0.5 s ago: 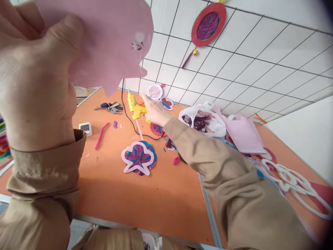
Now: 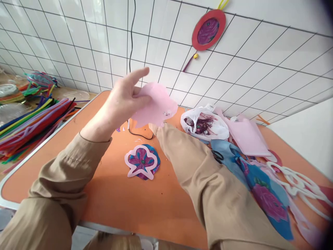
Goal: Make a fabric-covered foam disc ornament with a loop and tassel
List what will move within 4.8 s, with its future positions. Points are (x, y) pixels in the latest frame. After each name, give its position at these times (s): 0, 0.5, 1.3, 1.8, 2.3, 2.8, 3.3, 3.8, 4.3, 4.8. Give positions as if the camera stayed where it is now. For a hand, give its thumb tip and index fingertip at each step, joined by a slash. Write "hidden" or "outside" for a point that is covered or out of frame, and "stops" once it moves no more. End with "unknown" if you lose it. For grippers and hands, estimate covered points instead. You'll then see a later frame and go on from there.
pink flower-shaped foam cutout: (154, 105) (165, 126) (161, 124) (162, 123) (155, 115) (178, 127) (160, 115) (163, 120) (170, 152) (175, 162)
blue and magenta floral fabric circle: (144, 161) (144, 161) (144, 161) (144, 161) (165, 158) (177, 153) (179, 164) (141, 156) stops
pink pipe cleaner loop: (180, 165) (180, 165) (180, 165) hidden hidden hidden hidden (179, 163) (183, 155) (190, 142)
left hand: (150, 98)/(145, 71) (161, 117)/(165, 114) (159, 116)/(159, 116) (161, 117)/(162, 114) (149, 110)/(152, 108) (175, 131)/(177, 128) (158, 112)/(161, 109) (161, 110)/(161, 111) (177, 142)/(174, 140) (181, 152)/(173, 148)

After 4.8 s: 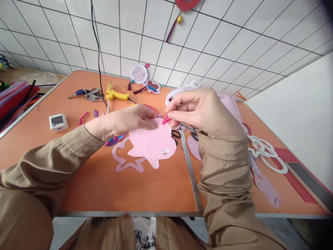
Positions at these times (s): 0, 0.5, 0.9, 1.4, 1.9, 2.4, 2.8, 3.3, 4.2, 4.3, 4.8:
pink flower-shaped foam cutout: (153, 142) (154, 144) (153, 145) (150, 146) (152, 136) (149, 134) (148, 133) (147, 131) (153, 133) (155, 135) (153, 131)
pink pipe cleaner loop: (166, 119) (165, 122) (163, 123) (162, 124) (160, 111) (159, 109) (161, 109) (159, 108) (163, 106) (164, 105) (160, 104)
left hand: (159, 132)/(150, 129) (162, 133)/(151, 133) (168, 134)/(157, 136) (163, 132)/(157, 136) (159, 120)/(150, 125) (157, 116)/(148, 122) (159, 117)/(147, 121) (156, 113)/(145, 120) (162, 116)/(151, 122) (161, 116)/(152, 122) (157, 114)/(154, 118)
right hand: (163, 115)/(169, 116) (162, 118)/(166, 121) (163, 119)/(165, 122) (160, 120)/(163, 122) (157, 121)/(164, 119) (153, 118)/(158, 117) (153, 119)/(158, 118) (154, 119)/(158, 118) (156, 115)/(166, 117) (155, 115)/(166, 117) (155, 113)/(159, 113)

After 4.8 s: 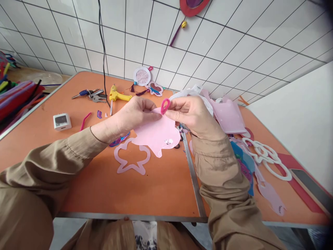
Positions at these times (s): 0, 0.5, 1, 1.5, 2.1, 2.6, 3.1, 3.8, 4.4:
pink flower-shaped foam cutout: (157, 133) (156, 135) (166, 154) (170, 176) (157, 171) (142, 153) (143, 156) (140, 155) (138, 155)
yellow hot glue gun: (118, 95) (118, 95) (118, 95) (115, 95) (175, 61) (207, 133) (193, 146) (178, 162) (177, 160)
pink pipe cleaner loop: (165, 106) (163, 107) (177, 122) (190, 144) (172, 135) (144, 127) (146, 133) stops
left hand: (161, 116)/(158, 120) (165, 119)/(158, 121) (179, 133)/(168, 137) (187, 158)/(174, 161) (174, 150)/(161, 154) (150, 135)/(145, 140) (151, 140)/(144, 144) (148, 141)/(142, 145) (146, 143)/(143, 145)
right hand: (159, 115)/(164, 115) (156, 113)/(166, 118) (158, 107)/(159, 111) (118, 100)/(119, 95) (160, 79)/(163, 78) (188, 141)/(181, 133) unknown

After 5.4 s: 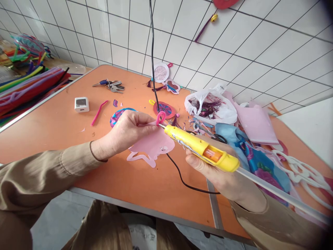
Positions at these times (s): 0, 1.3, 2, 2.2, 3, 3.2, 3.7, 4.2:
pink flower-shaped foam cutout: (152, 141) (155, 144) (150, 191) (154, 172) (156, 183) (155, 181) (155, 177) (157, 168)
yellow hot glue gun: (200, 148) hidden (156, 109) (140, 101) (138, 104) stops
pink pipe cleaner loop: (161, 118) (160, 119) (162, 164) (163, 139) (169, 155) (168, 154) (166, 147) (163, 139)
red foam disc ornament with yellow loop: (165, 110) (165, 110) hidden hidden (163, 110) (164, 110) (167, 74) (155, 79)
left hand: (162, 127)/(156, 133) (165, 130)/(156, 133) (165, 184)/(157, 177) (165, 152)/(157, 150) (171, 168)/(161, 163) (169, 164)/(160, 162) (167, 156)/(159, 156) (166, 145)/(158, 149)

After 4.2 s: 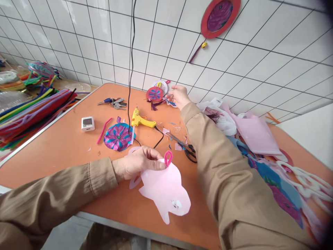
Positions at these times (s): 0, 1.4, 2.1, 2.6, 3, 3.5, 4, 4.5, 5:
pink flower-shaped foam cutout: (164, 190) (164, 179) (165, 179) (164, 180) (166, 181) (164, 177) (162, 180) (166, 179) (170, 175)
pink pipe cleaner loop: (168, 158) (171, 153) (170, 152) (170, 153) (172, 153) (168, 152) (169, 156) (172, 154) (176, 151)
right hand: (169, 91)/(170, 88) (166, 161)/(174, 165) (177, 153)/(180, 166) (168, 157)/(175, 163) (166, 159)/(170, 162) (167, 159)/(172, 162) (171, 155)/(172, 158) (174, 150)/(176, 156) (175, 147)/(176, 156)

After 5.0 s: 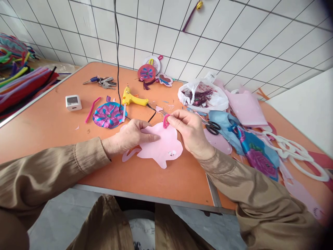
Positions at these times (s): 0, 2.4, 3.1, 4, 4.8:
pink flower-shaped foam cutout: (161, 144) (130, 86) (131, 96) (134, 96) (139, 97)
yellow hot glue gun: (133, 98) hidden (196, 97) (174, 133) (166, 137)
pink pipe cleaner loop: (166, 121) (118, 55) (124, 71) (130, 68) (134, 68)
left hand: (162, 140)/(153, 140) (128, 91)/(126, 101) (133, 102)/(132, 104) (137, 109)/(132, 113) (141, 105)/(133, 117)

